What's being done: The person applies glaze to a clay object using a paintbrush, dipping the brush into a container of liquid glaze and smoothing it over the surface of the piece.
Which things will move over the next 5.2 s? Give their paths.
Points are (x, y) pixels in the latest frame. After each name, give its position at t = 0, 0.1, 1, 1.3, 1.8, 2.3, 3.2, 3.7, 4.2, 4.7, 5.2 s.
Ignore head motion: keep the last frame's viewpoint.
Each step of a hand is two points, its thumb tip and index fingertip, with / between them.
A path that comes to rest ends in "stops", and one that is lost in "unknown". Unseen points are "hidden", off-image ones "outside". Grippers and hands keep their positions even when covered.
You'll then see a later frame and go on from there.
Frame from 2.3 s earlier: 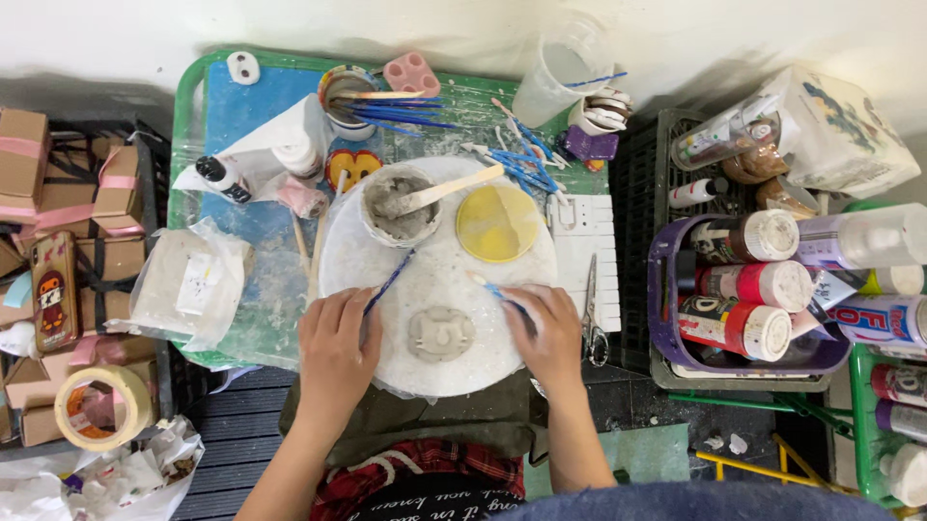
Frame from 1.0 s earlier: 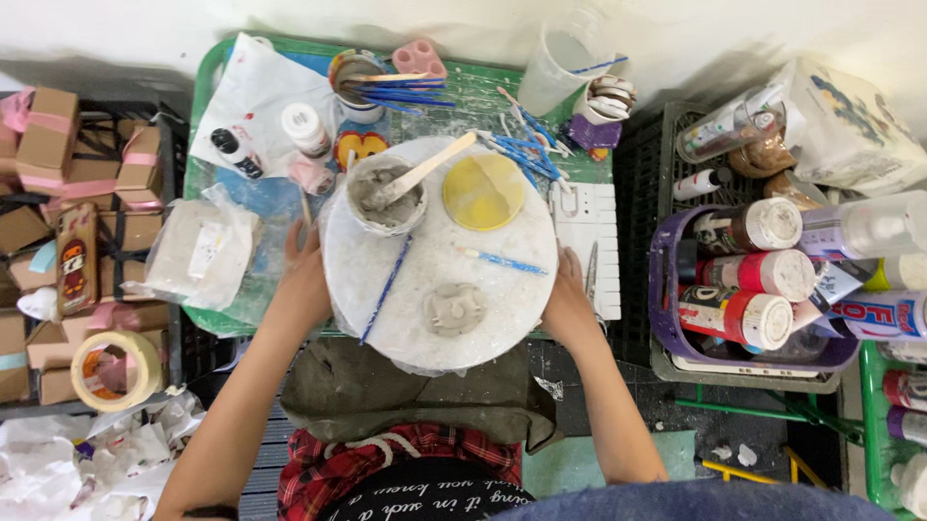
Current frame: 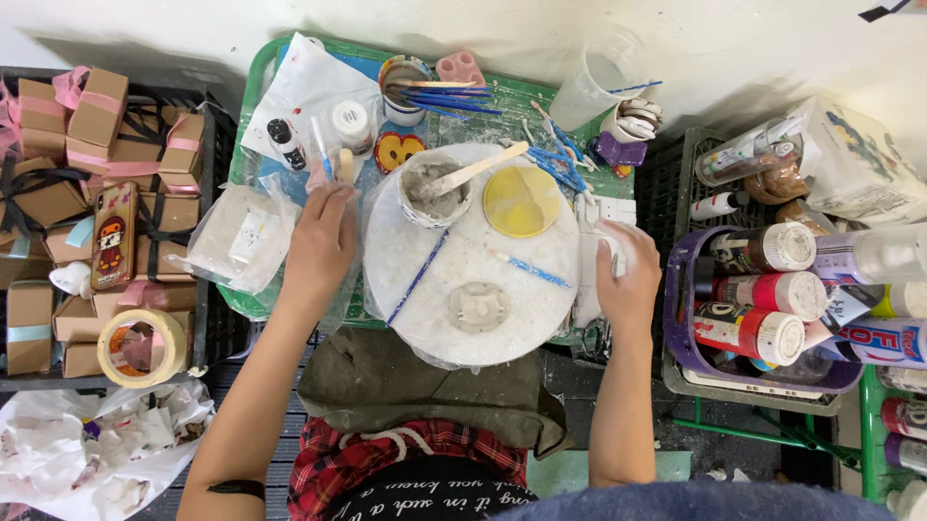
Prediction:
long blue sculpting tool with white ends: (322, 149) (322, 143) (548, 278) (533, 285) (534, 248) (499, 195) (495, 198) (490, 198) (488, 204) (493, 202) (517, 218)
left hand: (347, 213)/(353, 189) (340, 209)/(348, 185) (463, 319)/(469, 297) (438, 282)/(430, 254) (397, 239)/(380, 229) (435, 257)/(404, 209) (435, 257)/(406, 210) (434, 257)/(403, 207) (436, 259)/(402, 210) stops
right hand: (603, 244)/(603, 227) (600, 254)/(599, 235) (550, 266)/(541, 276) (530, 278)/(532, 280) (534, 247)/(527, 242) (485, 193)/(494, 186) (482, 195)/(489, 190) (480, 199)/(483, 190) (481, 207)/(475, 193) (486, 206)/(483, 193) (509, 218)/(503, 204)

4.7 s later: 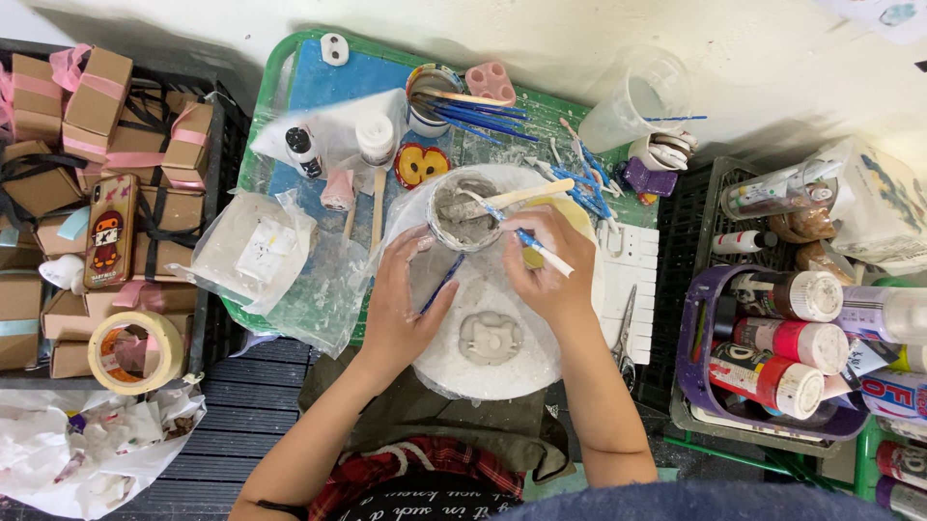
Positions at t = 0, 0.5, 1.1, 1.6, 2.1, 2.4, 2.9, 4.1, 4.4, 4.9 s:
long blue sculpting tool with white ends: (519, 233) (542, 252) (535, 253) (534, 256) (542, 252) (554, 251) (593, 327) (560, 391) stops
small grey clay piece: (490, 339) (490, 339) (490, 339) (490, 339) (490, 339) (490, 339) (490, 339) (507, 331) (516, 325) (520, 323)
left hand: (453, 284)/(424, 236) (452, 286)/(425, 239) (451, 285)/(426, 239) (452, 285)/(426, 240) (452, 286)/(426, 241) (451, 287)/(426, 242) (455, 307)/(438, 267) (491, 367)/(498, 304) (515, 360)/(502, 300) (529, 365)/(511, 306)
right hand: (510, 236)/(509, 223) (533, 250)/(530, 238) (524, 257)/(522, 245) (523, 256)/(521, 246) (533, 253)/(530, 241) (551, 249)/(546, 244) (602, 337)/(607, 334) (558, 397)/(569, 391) stops

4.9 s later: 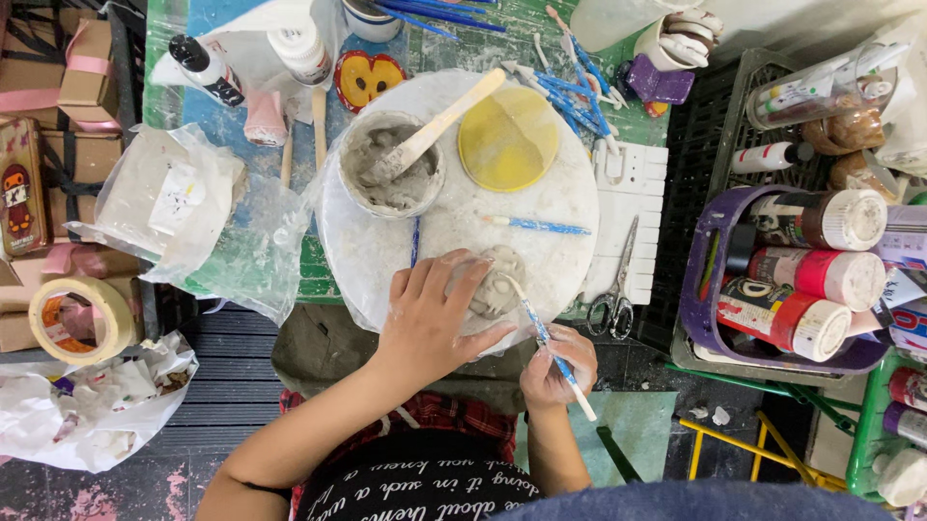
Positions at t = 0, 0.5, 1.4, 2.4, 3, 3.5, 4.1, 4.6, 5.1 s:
long blue sculpting tool with white ends: (550, 346) (548, 344) (567, 337) (589, 316) (486, 274) (492, 280) (518, 287) (515, 275) (554, 280)
left hand: (507, 328)/(483, 262) (507, 324)/(486, 268) (507, 323)/(485, 265) (495, 322)/(479, 269) (422, 230)/(374, 179) (416, 224)/(368, 176) (462, 253)/(454, 211) (444, 233)/(435, 190) (443, 268)/(432, 215)
right hand: (545, 348)/(559, 344) (542, 344)/(556, 342) (568, 342)/(577, 337) (596, 320)/(602, 314) (490, 286)/(487, 269) (496, 297)/(493, 285) (518, 294)/(524, 276) (523, 288)/(517, 272) (563, 290)/(558, 278)

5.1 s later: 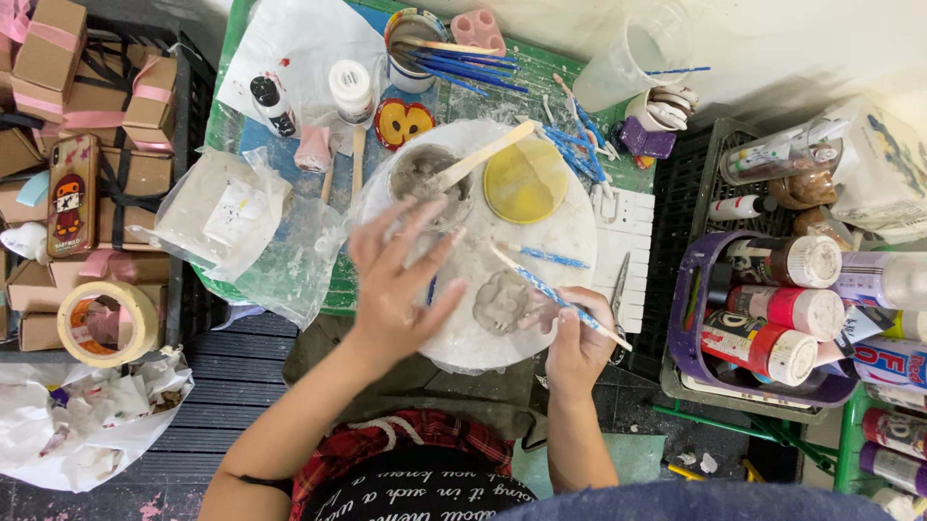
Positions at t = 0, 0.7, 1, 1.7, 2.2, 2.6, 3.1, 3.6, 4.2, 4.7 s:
long blue sculpting tool with white ends: (559, 300) (589, 333) (593, 341) (582, 348) (588, 349) (584, 350) (584, 349) (595, 345) (590, 343) (585, 341)
left hand: (466, 279)/(461, 230) (467, 309)/(475, 258) (486, 312)/(494, 269) (488, 318)/(497, 277) (491, 319)/(499, 281) (491, 317)/(499, 279) (488, 318)/(498, 278) (490, 321)/(500, 281) (491, 316)/(496, 272) (492, 317)/(497, 273)
right hand: (567, 308)/(562, 298) (580, 329)/(587, 324) (595, 345)/(593, 337) (576, 348)/(575, 338) (584, 350)/(580, 339) (582, 351)/(579, 338) (582, 349)/(579, 338) (593, 345)/(589, 334) (587, 341)/(580, 331) (583, 341)/(579, 328)

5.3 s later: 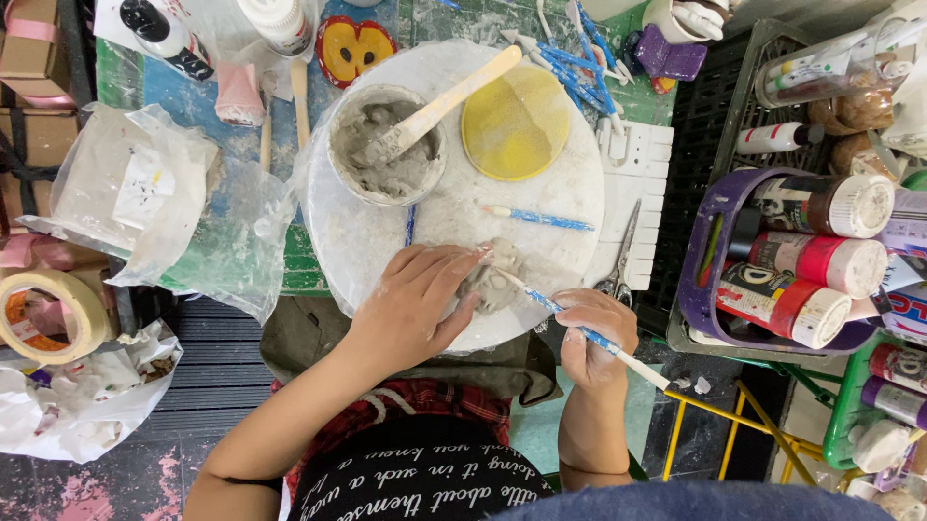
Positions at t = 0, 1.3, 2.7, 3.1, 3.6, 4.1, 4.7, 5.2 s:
long blue sculpting tool with white ends: (577, 324) (589, 329) (592, 335) (599, 340) (599, 314) (606, 307) (595, 294) (589, 295)
left hand: (473, 298)/(478, 252) (474, 301)/(476, 251) (477, 299)/(465, 246) (439, 279)/(413, 246) (456, 300)/(448, 261) (501, 332)/(505, 279) (492, 338)/(500, 266) (487, 339)/(500, 261)
right hand: (571, 322)/(570, 312) (581, 328)/(580, 313) (594, 339)/(587, 325) (597, 338)/(589, 327) (591, 312)/(589, 299) (604, 311)/(602, 295) (590, 294)/(596, 282) (584, 298)/(588, 284)

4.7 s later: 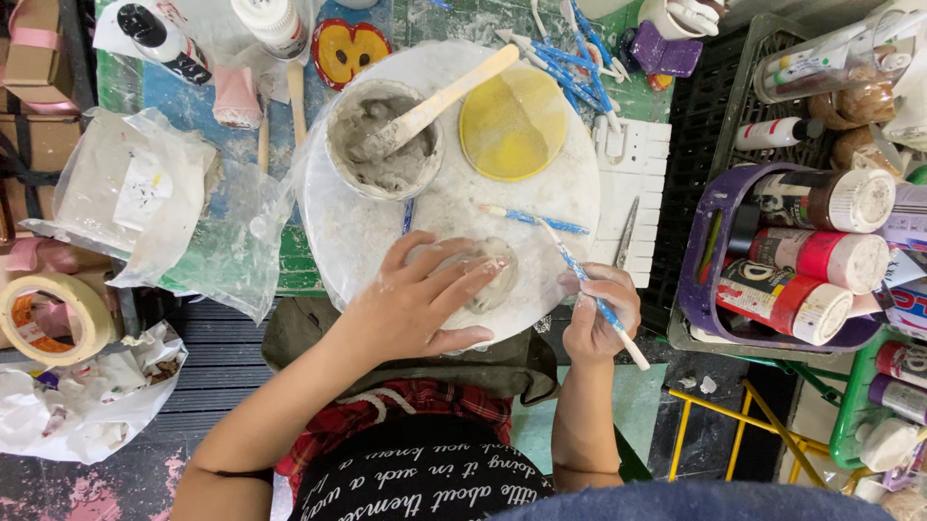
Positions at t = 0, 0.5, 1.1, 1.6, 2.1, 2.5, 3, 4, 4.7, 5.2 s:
dark blue thin paintbrush: (408, 216) (408, 216) (408, 216) (408, 216) (408, 216) (389, 286) hidden hidden hidden hidden
long blue sculpting tool with white ends: (592, 292) (587, 294) (580, 332) (588, 302) (566, 265) (527, 257) (529, 275) stops
blue speckled paintbrush: hidden hidden hidden hidden hidden outside outside (595, 218) (586, 205) (591, 197)
small grey clay piece: (488, 275) (484, 275) (478, 276) (474, 276) stops
left hand: (489, 337)/(496, 265) (485, 338)/(497, 260) (472, 329)/(468, 240) (457, 304)/(454, 230) (399, 261)/(369, 208) (394, 292)/(352, 239) (456, 278)/(433, 207) (444, 256)/(448, 224) stops
right hand: (587, 293)/(594, 281) (581, 296)/(586, 283) (567, 323)/(566, 315) (568, 292)/(564, 289) (555, 257)/(552, 249) (536, 259)/(533, 243) (740, 33)/(707, 37) (570, 226)/(556, 232) (565, 212)/(549, 222) (563, 211)/(548, 219)

